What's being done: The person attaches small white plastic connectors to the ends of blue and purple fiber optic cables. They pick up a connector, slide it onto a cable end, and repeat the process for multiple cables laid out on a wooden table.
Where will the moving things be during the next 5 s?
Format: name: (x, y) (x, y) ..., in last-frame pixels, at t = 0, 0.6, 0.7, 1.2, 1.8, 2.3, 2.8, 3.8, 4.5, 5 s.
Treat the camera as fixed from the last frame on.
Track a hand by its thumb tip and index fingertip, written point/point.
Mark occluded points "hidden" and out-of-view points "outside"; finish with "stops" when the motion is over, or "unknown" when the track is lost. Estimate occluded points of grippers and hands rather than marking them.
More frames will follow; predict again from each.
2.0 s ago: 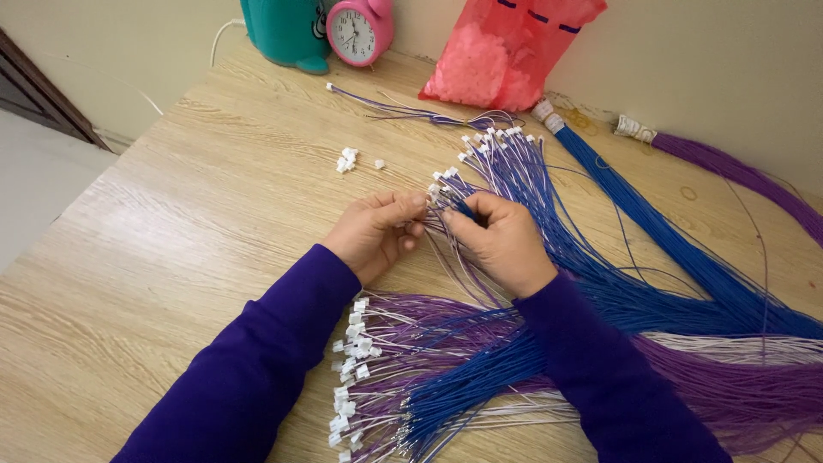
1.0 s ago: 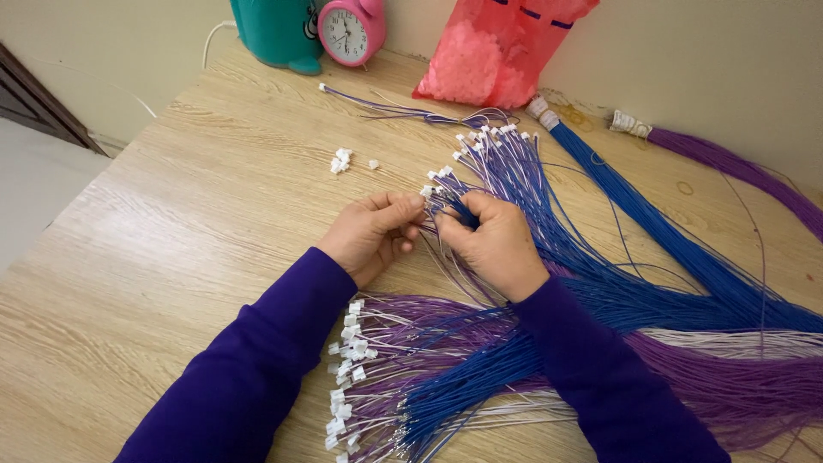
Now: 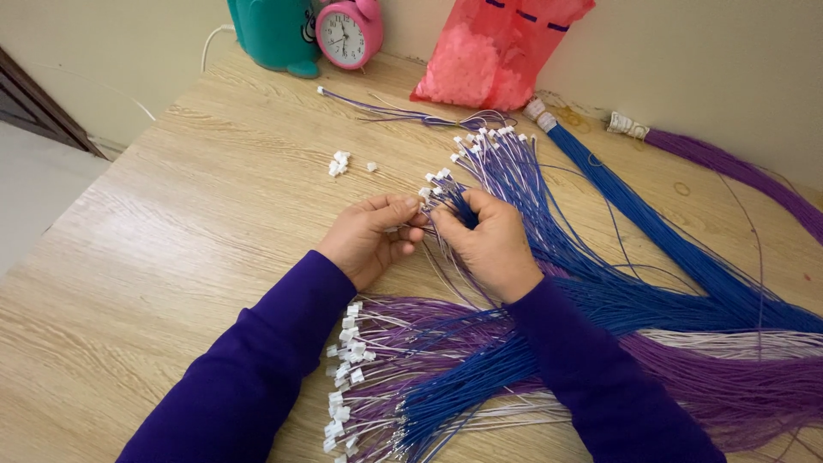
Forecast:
small bunch of blue cables: (467, 213) (462, 199) (460, 192) (450, 184) (455, 189) (450, 185) (454, 189) (445, 193) (454, 190) (455, 192)
small bunch of purple and white cables with connectors: (430, 230) (434, 222) (434, 216) (433, 211) (435, 211) (434, 211) (433, 210) (427, 209) stops
left hand: (417, 201)/(420, 209) (426, 193)/(423, 202) (428, 184)/(426, 192) (419, 184)/(421, 189) (420, 183)/(421, 188) (422, 184)/(424, 183) (418, 182)/(422, 178) (421, 197)/(424, 192) (414, 186)/(419, 183) (414, 188)/(420, 184)
right hand: (439, 215)/(444, 214) (443, 204)/(449, 208) (439, 197)/(445, 199) (437, 193)/(439, 195) (436, 194)/(435, 196) (437, 193)/(442, 191) (441, 194)/(441, 196) (432, 197)/(433, 204) (440, 196)/(438, 199) (437, 197)/(439, 197)

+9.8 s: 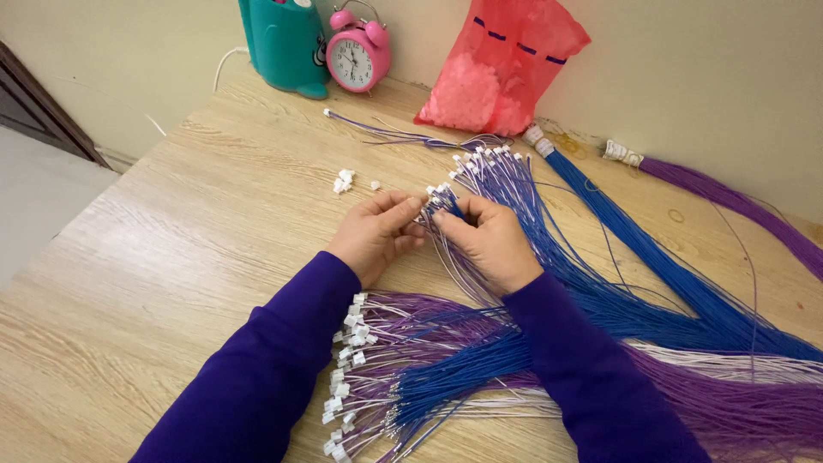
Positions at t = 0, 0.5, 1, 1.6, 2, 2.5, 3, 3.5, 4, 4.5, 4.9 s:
left hand: (419, 201)/(421, 202) (406, 187)/(422, 191) (418, 210)/(428, 196) (416, 213)/(425, 203) (415, 213)/(426, 205) (415, 212)/(426, 205) (416, 212)/(427, 205) (419, 213)/(427, 206) (417, 213)/(426, 206) (419, 216)/(427, 209) (423, 217)/(429, 210)

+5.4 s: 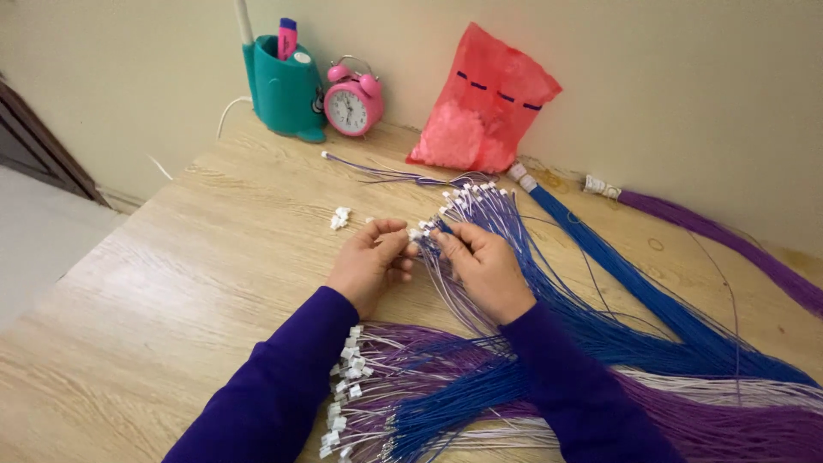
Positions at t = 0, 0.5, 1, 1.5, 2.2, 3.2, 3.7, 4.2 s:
small bunch of blue cables: (442, 229) (434, 238) (444, 243) (446, 238) (443, 244) (449, 250) stops
left hand: (408, 236)/(408, 228) (413, 238)/(415, 227) (419, 243)/(419, 243) (410, 244)/(419, 230) (411, 243)/(418, 236) (406, 246)/(414, 242) (409, 247)/(415, 242) (417, 251)/(420, 244)
right hand: (440, 233)/(434, 243) (433, 246)/(425, 248) (431, 249)/(428, 246) (435, 245)/(433, 248) (434, 253)/(434, 253) stops

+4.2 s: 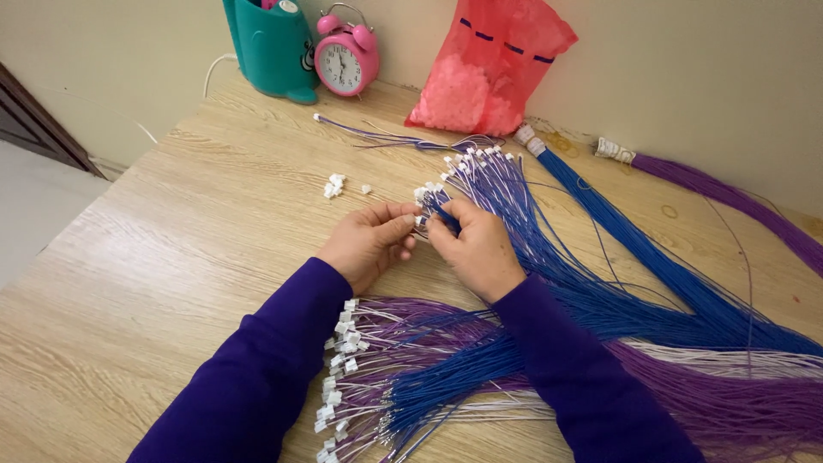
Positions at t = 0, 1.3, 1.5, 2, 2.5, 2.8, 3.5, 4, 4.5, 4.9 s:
small bunch of blue cables: (449, 220) (447, 212) (453, 214) (453, 213) (455, 217) (454, 217) (451, 217) (448, 213) (430, 214) (431, 214)

